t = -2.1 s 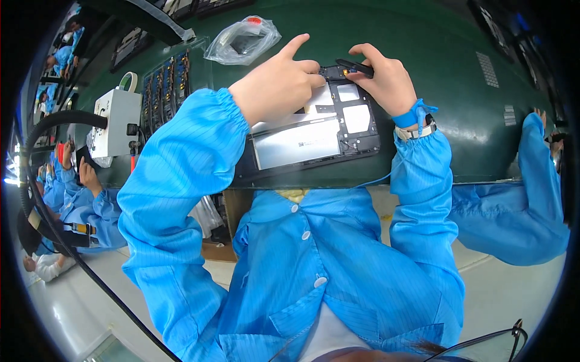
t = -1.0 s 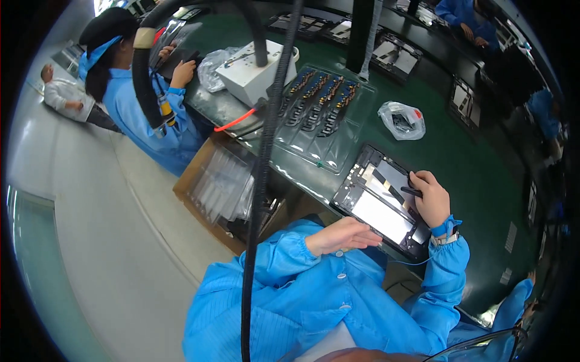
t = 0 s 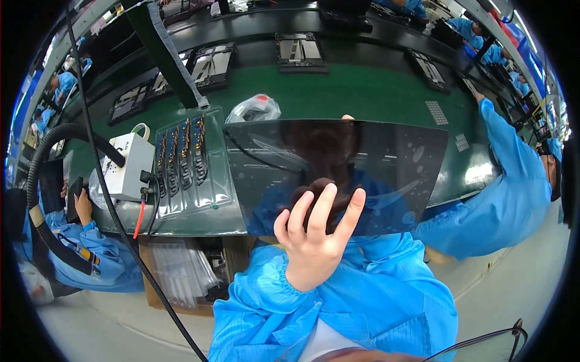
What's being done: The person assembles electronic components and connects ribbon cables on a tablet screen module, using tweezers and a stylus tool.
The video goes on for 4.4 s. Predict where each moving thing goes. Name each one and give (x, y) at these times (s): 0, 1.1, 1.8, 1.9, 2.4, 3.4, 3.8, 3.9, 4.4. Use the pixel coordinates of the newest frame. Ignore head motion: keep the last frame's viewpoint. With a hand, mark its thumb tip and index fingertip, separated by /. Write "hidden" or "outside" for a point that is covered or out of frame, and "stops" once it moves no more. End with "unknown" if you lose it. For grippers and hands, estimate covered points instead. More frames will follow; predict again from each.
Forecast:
tablet screen module: (333, 176) (267, 175) (342, 72) (338, 68) (266, 67) stops
tablet screen module: hidden hidden (149, 81) (149, 81) (143, 88) (106, 64) (128, 177) (196, 191) (321, 176)
left hand: (335, 215)/(357, 195) (250, 236)/(237, 218) (314, 184)/(308, 155) (262, 161)/(251, 137) (169, 94)/(173, 91) (121, 73)/(102, 79) (140, 237)/(116, 235) (172, 254)/(151, 237) (280, 183)/(253, 164)
right hand: (354, 110)/(354, 82) (312, 169)/(292, 154) (364, 99)/(355, 84) (360, 91)/(351, 77) (357, 129)/(345, 116) (368, 128)/(358, 116) (366, 140)/(357, 128) (364, 150)/(355, 137) (377, 174)/(377, 168)

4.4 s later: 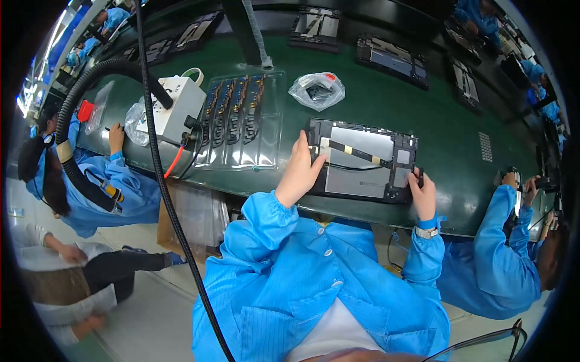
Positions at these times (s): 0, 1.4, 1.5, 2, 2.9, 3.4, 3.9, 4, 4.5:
tablet screen module: (362, 161) (340, 162) stops
black tweezers: (420, 177) (342, 96) (343, 96) (260, 135) (145, 209) (270, 175) (380, 133) (377, 135) (379, 139)
left hand: (323, 157)/(302, 132) (330, 127)/(320, 116) (331, 128)/(321, 116) (226, 182)/(239, 159) (134, 217)/(138, 199) (172, 194)/(182, 169) (342, 133)/(346, 121) (341, 135)/(345, 123) (339, 137)/(350, 127)
right hand: (409, 174)/(411, 169) (328, 104)/(328, 97) (329, 103)/(328, 96) (313, 191)/(303, 181) (148, 200)/(147, 204) (259, 179)/(248, 172) (367, 133)/(366, 129) (364, 136)/(363, 131) (363, 139)/(364, 132)

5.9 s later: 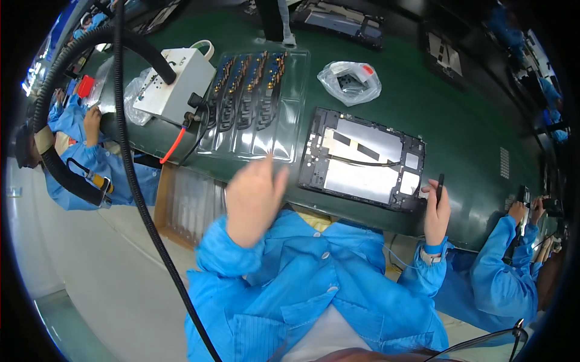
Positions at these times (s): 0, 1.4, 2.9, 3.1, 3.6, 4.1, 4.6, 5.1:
black tweezers: (440, 190) (364, 198) (311, 227) (312, 231) (310, 241) (299, 241) (298, 246) (312, 242)
thin black ribbon cable: hidden (347, 176) (291, 207) (298, 205) (302, 212) (296, 208) (295, 210) (300, 225)
left hand: (284, 171)/(273, 154) (327, 224)/(334, 214) (242, 213)/(240, 203) (294, 221)/(293, 210) (289, 224)/(294, 213) (287, 224)/(294, 216) (284, 221)/(290, 215) (209, 201)/(206, 198)
right hand: (433, 191)/(432, 182) (332, 198)/(322, 188) (304, 236)/(287, 215) (307, 237)/(294, 214) (309, 235)/(301, 218) (304, 239)/(295, 216) (302, 241)/(294, 218) (312, 242)/(298, 221)

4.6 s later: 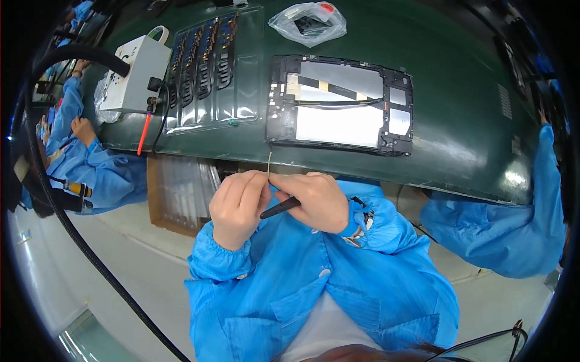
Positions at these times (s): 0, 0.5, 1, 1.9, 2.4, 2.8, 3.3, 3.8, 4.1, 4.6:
black tweezers: (280, 208) (297, 202) (305, 206) (318, 214) (364, 210) (380, 82) (356, 95) (357, 95) (436, 82) (389, 40)
thin black ribbon cable: (269, 167) (281, 185) (273, 182) (274, 169) (325, 164) (340, 109) (350, 65) (352, 65) (373, 65) (369, 67)
left hand: (259, 182)/(262, 174) (193, 179)/(190, 176) (249, 168)/(244, 152) (262, 164)/(259, 158) (228, 131)/(230, 123) (315, 84)/(322, 65) (341, 73)/(350, 42) (341, 75)/(355, 44) (340, 76)/(362, 58) (326, 75)/(355, 59)
right hand: (285, 202)/(269, 177) (297, 202)/(277, 180) (294, 212)/(270, 189) (277, 185)/(277, 172) (321, 177)/(324, 165) (384, 71)/(380, 56) (367, 83)/(358, 66) (366, 84)/(356, 69) (415, 72)/(408, 53) (379, 51)/(381, 49)

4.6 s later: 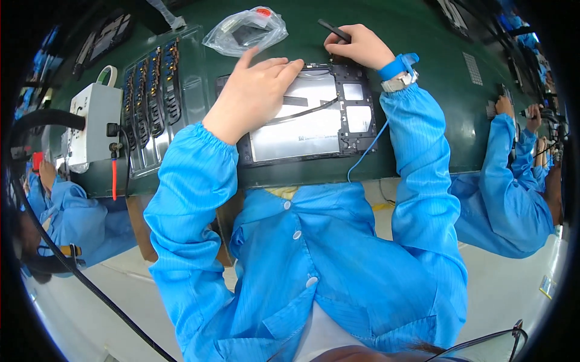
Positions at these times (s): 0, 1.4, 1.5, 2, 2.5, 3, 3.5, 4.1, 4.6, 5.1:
tablet screen module: (299, 114) (299, 114) (299, 114) (295, 118) (298, 128) (421, 161) (434, 186) (300, 123) (399, 246) (385, 228)
black tweezers: (335, 32) (372, 77) (369, 75) (314, 90) (312, 105) hidden hidden (317, 74) (491, 195) (498, 209)
thin black ribbon cable: (317, 66) (340, 72) (341, 71) hidden hidden hidden hidden hidden hidden hidden
left hand: (272, 86)/(300, 62) (296, 94)/(302, 89) (302, 100)/(307, 93) (263, 189)/(268, 174) (296, 182)/(307, 170) (372, 197)/(410, 164) (370, 203)/(404, 177) (325, 166)/(325, 154) (335, 225)/(365, 221) (356, 271)/(392, 277)
right hand: (326, 46)/(329, 42) (360, 79)/(363, 68) (359, 79)/(362, 67) (332, 86)/(309, 67) (326, 102)/(302, 83) (377, 77)/(371, 39) (390, 77)/(387, 38) (323, 82)/(315, 66) (443, 182)/(431, 152) (452, 230)/(454, 224)

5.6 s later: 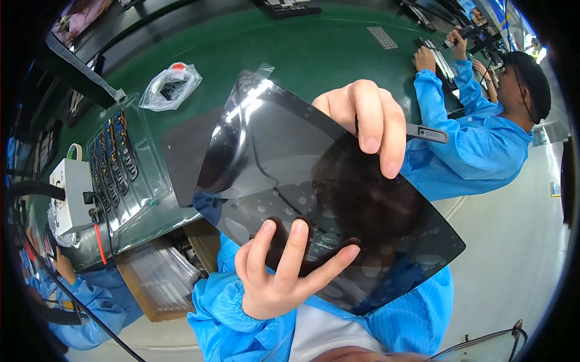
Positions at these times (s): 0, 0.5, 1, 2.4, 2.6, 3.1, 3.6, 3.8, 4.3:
tablet screen module: (322, 195) (322, 195) (274, 100) (233, 158) stops
black tweezers: (422, 133) (427, 128) (309, 28) (255, 90) (256, 94) (278, 93) (270, 111) stops
left hand: (323, 251)/(352, 243) (328, 252)/(354, 243) (299, 178)/(293, 154) (217, 136)/(217, 123) (218, 143)/(219, 132) (225, 140)/(226, 133) stops
right hand: (395, 165)/(385, 175) (393, 174)/(395, 141) (283, 63)/(275, 61) (236, 107)/(228, 99) (235, 112)/(229, 106) (258, 114)/(249, 107) (258, 124)/(249, 116) stops

